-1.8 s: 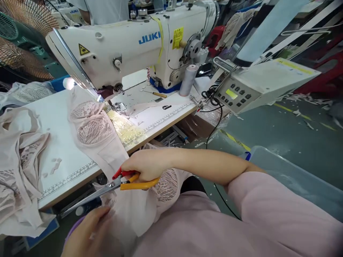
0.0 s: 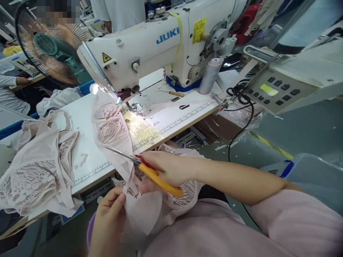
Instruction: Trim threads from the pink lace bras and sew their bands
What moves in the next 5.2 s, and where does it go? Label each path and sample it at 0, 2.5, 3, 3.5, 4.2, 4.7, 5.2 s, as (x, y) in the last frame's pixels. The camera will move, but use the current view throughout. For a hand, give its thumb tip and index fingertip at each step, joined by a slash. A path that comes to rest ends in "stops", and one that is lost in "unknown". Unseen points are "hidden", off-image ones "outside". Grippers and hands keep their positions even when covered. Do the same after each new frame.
scissors with red and orange handles: (140, 163) hidden hidden (189, 198) (180, 178) (152, 185) (153, 176)
pink lace bra: (153, 203) hidden hidden hidden (154, 233) (147, 231) (154, 220)
right hand: (142, 193)/(149, 173) (186, 153)/(194, 153) unknown

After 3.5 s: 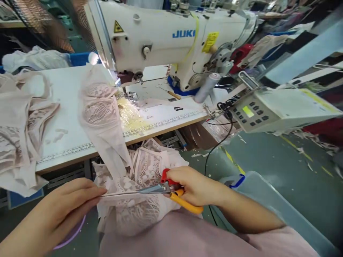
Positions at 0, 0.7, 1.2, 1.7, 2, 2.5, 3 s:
scissors with red and orange handles: (166, 188) (165, 167) (138, 169) (140, 161) (136, 149) (147, 155) (151, 166)
pink lace bra: hidden (130, 214) (123, 212) (132, 202) (135, 199) (139, 191) (138, 193)
right hand: (170, 195)/(177, 192) (150, 180)/(162, 173) (118, 191)/(131, 178) (122, 182)/(130, 169) (117, 175)/(129, 161) (146, 179)/(153, 165) (152, 192)/(162, 169)

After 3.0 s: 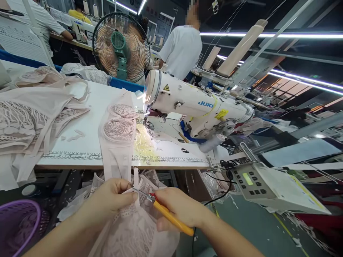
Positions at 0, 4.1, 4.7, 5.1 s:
scissors with red and orange handles: (154, 201) (133, 208) (136, 222) (130, 195)
pink lace bra: (139, 230) hidden hidden (121, 231)
right hand: (150, 234)/(164, 208) (144, 220)/(139, 211) (148, 226)/(137, 222) (142, 204)/(136, 200)

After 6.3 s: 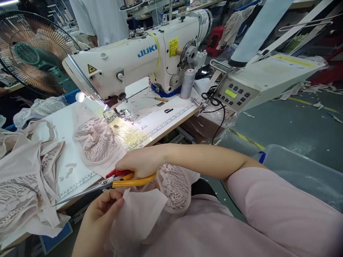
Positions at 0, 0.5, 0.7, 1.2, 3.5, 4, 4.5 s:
scissors with red and orange handles: (110, 183) (105, 187) (106, 186) (142, 169) (176, 154) (154, 201) (149, 205)
pink lace bra: (149, 207) (146, 209) (146, 208) (145, 214) (160, 210) (146, 235) (143, 235)
left hand: (124, 196)/(120, 204) (119, 199)/(116, 205) (121, 199)/(118, 202) (120, 197)/(121, 199) (132, 225)/(140, 220) (124, 224)/(134, 212) unknown
right hand: (131, 181)/(131, 177) (126, 186)/(127, 180) (128, 185)/(127, 179) (143, 200)/(146, 177) (168, 164)/(177, 163) (162, 203)/(157, 202) (160, 206)/(151, 207)

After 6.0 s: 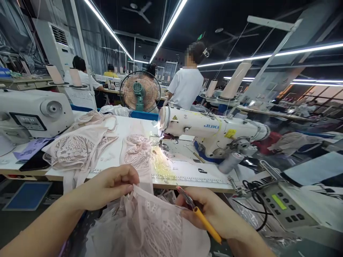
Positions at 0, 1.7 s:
pink lace bra: (155, 228) (166, 229)
left hand: (135, 183)/(138, 186) (145, 192)/(145, 199)

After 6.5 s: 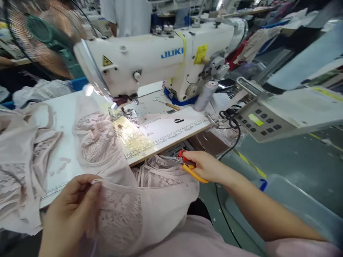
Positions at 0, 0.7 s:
scissors with red and orange handles: (182, 161) (125, 168)
left hand: (103, 184)/(97, 183) (112, 192)/(112, 184)
right hand: (181, 169)/(191, 169) (108, 194)/(116, 179)

